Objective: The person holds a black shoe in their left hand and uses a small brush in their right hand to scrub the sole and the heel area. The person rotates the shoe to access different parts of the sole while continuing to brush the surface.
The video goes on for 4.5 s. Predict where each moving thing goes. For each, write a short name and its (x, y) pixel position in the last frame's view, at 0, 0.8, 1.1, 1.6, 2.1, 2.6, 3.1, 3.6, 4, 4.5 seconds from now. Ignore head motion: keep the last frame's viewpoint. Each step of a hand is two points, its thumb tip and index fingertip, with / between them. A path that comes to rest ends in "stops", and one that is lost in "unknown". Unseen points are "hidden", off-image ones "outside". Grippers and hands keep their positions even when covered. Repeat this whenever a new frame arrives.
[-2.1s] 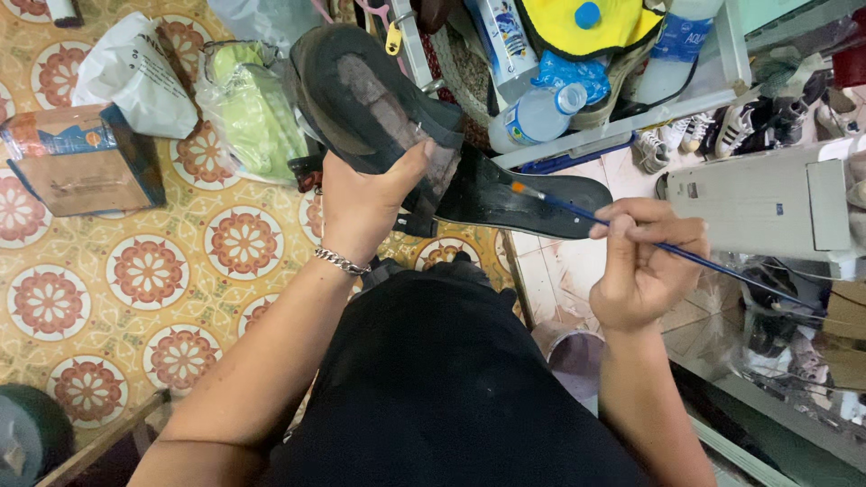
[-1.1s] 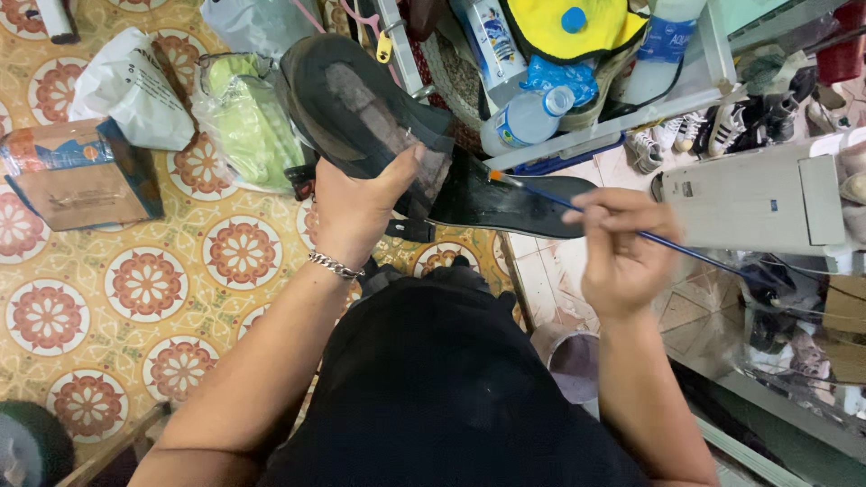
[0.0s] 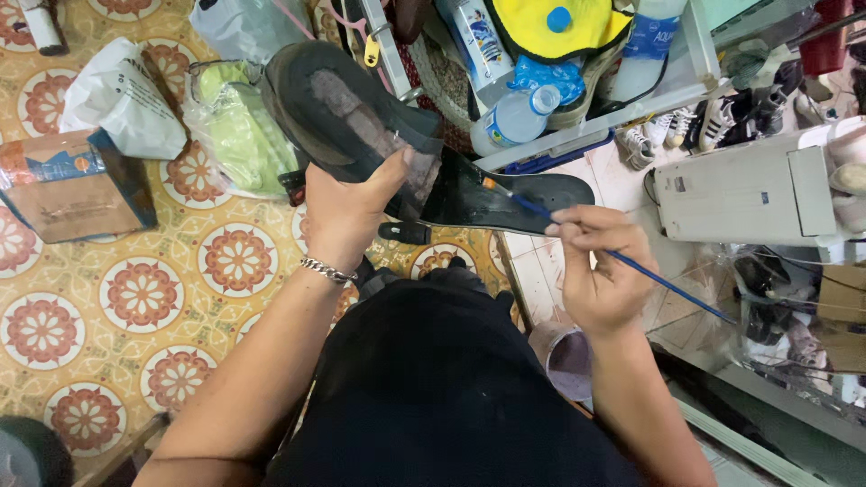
small blue paintbrush: (609, 252) (736, 118) (686, 88) (640, 69) (653, 71) (737, 130) (645, 254) (656, 260) (654, 267) (662, 280)
left hand: (412, 151)/(371, 122) (409, 152)/(388, 133) (407, 150)/(388, 131) (407, 154)/(386, 135) (407, 153)/(391, 139) (408, 150)/(394, 132) (411, 153)/(372, 119) (415, 153)/(375, 123) (413, 153)/(388, 127) (410, 152)/(394, 132)
right hand: (581, 217)/(583, 242) (673, 93)/(702, 100) (618, 74)/(637, 77) (583, 66)/(604, 70) (594, 67)/(618, 64) (747, 104)/(756, 117) (599, 225)/(616, 249) (617, 233)/(623, 261) (606, 239)/(623, 263) (627, 248)/(644, 269)

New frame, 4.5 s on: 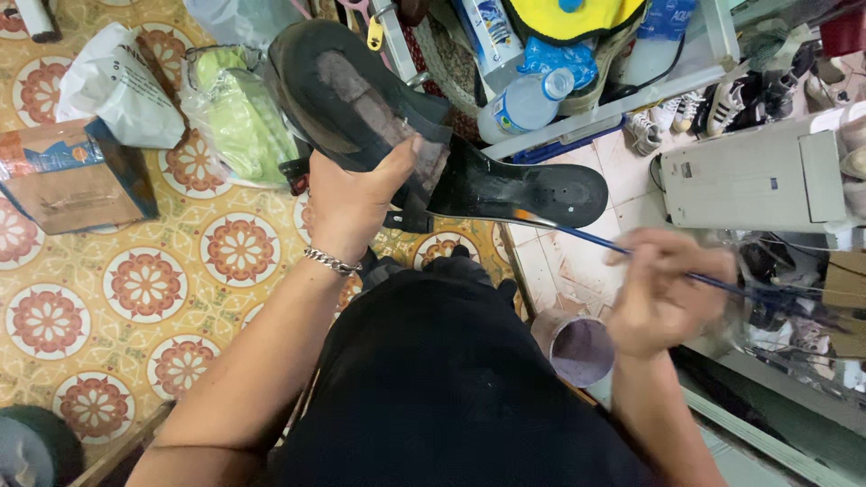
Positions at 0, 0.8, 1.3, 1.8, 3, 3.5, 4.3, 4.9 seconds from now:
small blue paintbrush: (677, 271) (647, 272) (675, 250) (719, 74) (715, 209) (666, 241) (685, 259) (725, 259)
left hand: (415, 138)/(397, 117) (420, 137)/(378, 107) (419, 136)/(386, 117) (415, 142)/(400, 129) (414, 135)/(397, 120) (416, 141)/(385, 118) (418, 138)/(390, 119) (425, 130)/(386, 113)
right hand: (640, 238)/(658, 260) (601, 235)/(611, 265) (634, 214)/(650, 238) (652, 56)/(678, 58) (679, 177)/(694, 188) (614, 202)/(634, 222) (634, 218)/(642, 245) (682, 217)/(681, 243)

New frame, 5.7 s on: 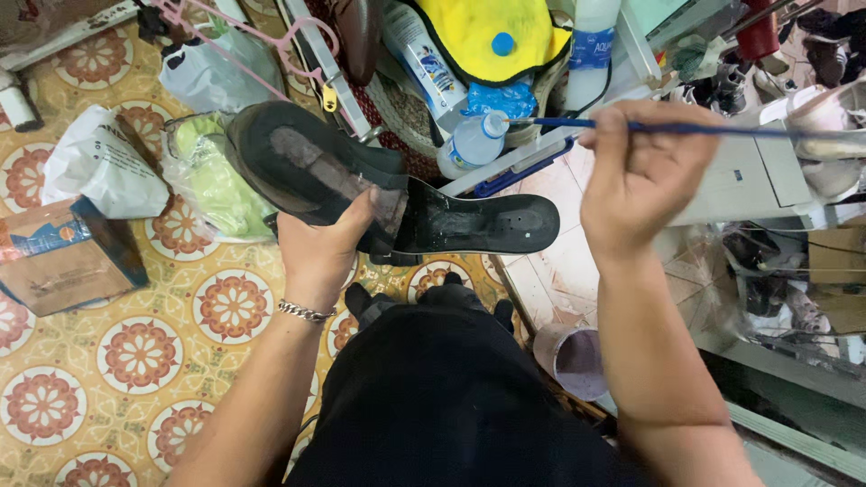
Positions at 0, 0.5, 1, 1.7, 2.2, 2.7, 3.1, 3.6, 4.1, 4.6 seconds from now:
small blue paintbrush: (683, 129) (551, 90) (671, 92) (685, 250) (670, 251) (658, 265) (679, 263) (704, 283) (709, 285) (713, 278)
left hand: (373, 188)/(355, 174) (372, 189)/(355, 176) (372, 191)/(355, 179) (374, 185)/(356, 179) (377, 188)/(338, 166) (372, 188)/(342, 168) (373, 187)/(344, 167) (373, 186)/(342, 163) stops
right hand: (613, 109)/(647, 110) (505, 104)/(525, 103) (618, 76)/(647, 86) (650, 229)/(672, 243) (640, 226)/(649, 248) (622, 238)/(639, 249) (649, 239)/(662, 252) (668, 251)/(683, 267) (668, 247)/(671, 275) (678, 243)/(685, 272)

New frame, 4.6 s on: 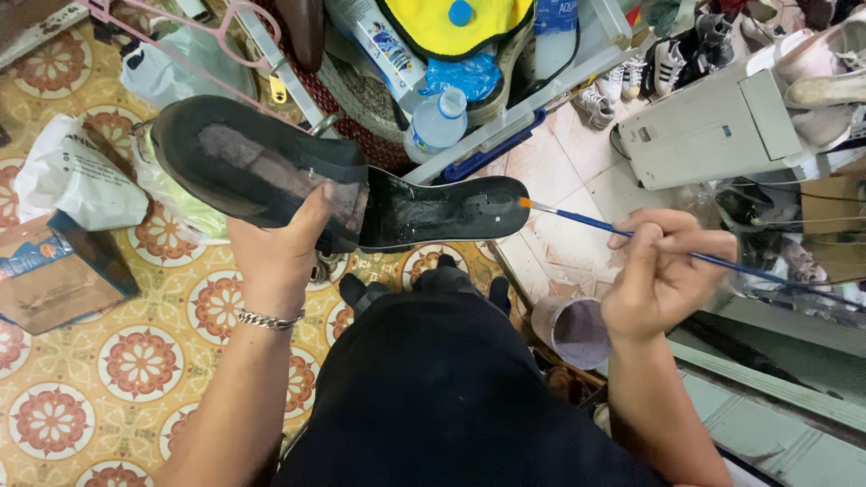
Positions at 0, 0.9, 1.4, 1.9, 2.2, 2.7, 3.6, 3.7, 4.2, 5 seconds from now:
small blue paintbrush: (683, 252) (673, 268) (687, 249) (692, 241) (694, 258) (680, 270) (692, 271) (656, 265) (676, 267) (642, 102)
left hand: (332, 184)/(287, 162) (326, 185)/(291, 164) (327, 187)/(294, 168) (329, 185)/(294, 165) (330, 184)/(297, 164) (329, 182)/(297, 162) (335, 184)/(288, 163) (334, 184)/(289, 160) (330, 184)/(298, 167) (333, 185)/(318, 175)
right hand: (645, 217)/(654, 247) (622, 239)/(644, 255) (642, 222)/(666, 236) (657, 215)/(682, 232) (653, 232)/(672, 249) (647, 245)/(664, 262) (647, 241)/(653, 270) (610, 234)/(624, 262) (630, 233)/(651, 249) (578, 92)/(606, 89)

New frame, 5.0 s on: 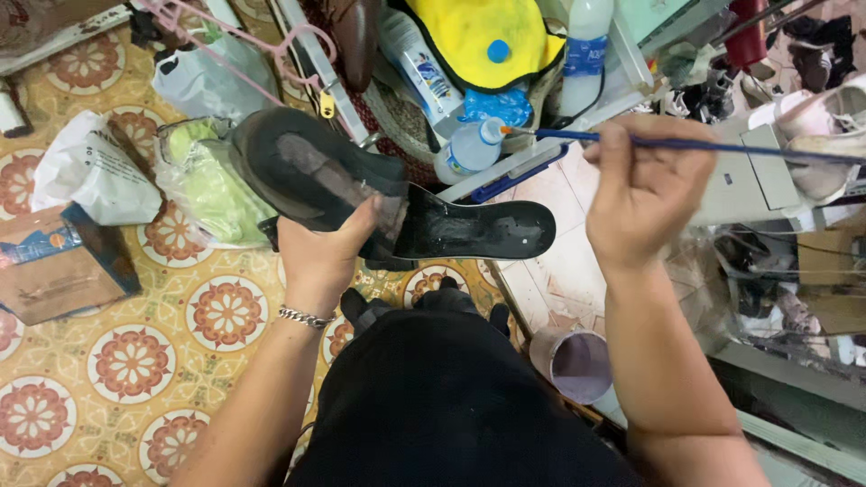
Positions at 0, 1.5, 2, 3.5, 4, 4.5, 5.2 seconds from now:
small blue paintbrush: (677, 145) (627, 248) (629, 286) (679, 296) (645, 304) (640, 303) (623, 299)
left hand: (378, 197)/(362, 187) (380, 204)/(347, 193) (385, 209)/(338, 185) (383, 204)/(342, 184) (383, 206)/(331, 178) stops
right hand: (617, 132)/(645, 131) (600, 225)/(621, 239) (581, 249)/(596, 273) (644, 273)/(663, 288) (623, 280)/(632, 306) (609, 278)/(620, 301) (590, 275)/(598, 295)

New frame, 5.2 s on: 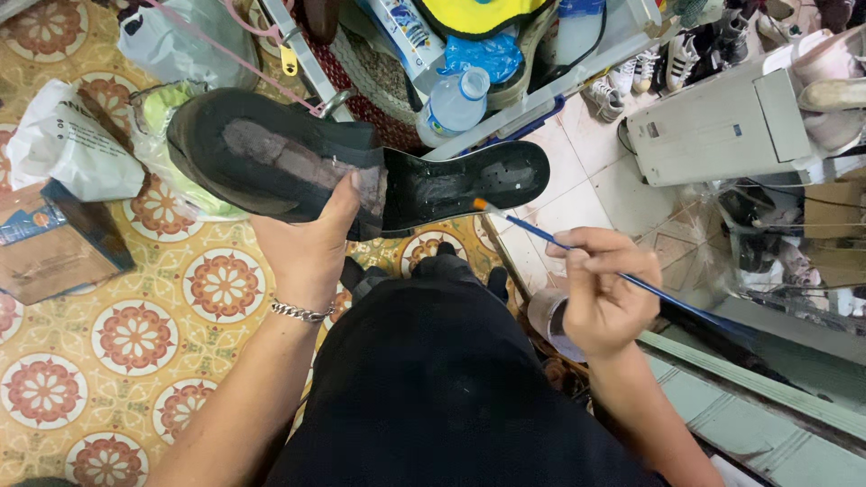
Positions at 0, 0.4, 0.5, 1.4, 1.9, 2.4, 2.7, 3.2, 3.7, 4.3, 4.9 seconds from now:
small blue paintbrush: (616, 271) (660, 261) (675, 226) (562, 33) (675, 168) (579, 278) (607, 244) (570, 294) (611, 270) (600, 74) (673, 53)
left hand: (354, 174)/(297, 145) (354, 175)/(320, 161) (354, 173)/(327, 161) (355, 176)/(332, 166) (358, 177)/(328, 172) (354, 183)/(309, 153) (355, 185)/(307, 154) (354, 179)/(310, 152) (353, 176)/(295, 145) (356, 172)/(330, 160) (356, 173)/(328, 158)
right hand: (580, 245)/(588, 267) (621, 229)/(635, 242) (648, 200)/(670, 207) (505, 51)/(520, 43) (657, 145)/(683, 159) (540, 236)/(551, 253) (574, 222)/(578, 240) (532, 244)/(540, 269) (580, 242)/(581, 259) (538, 71)/(551, 63) (607, 41)/(624, 42)

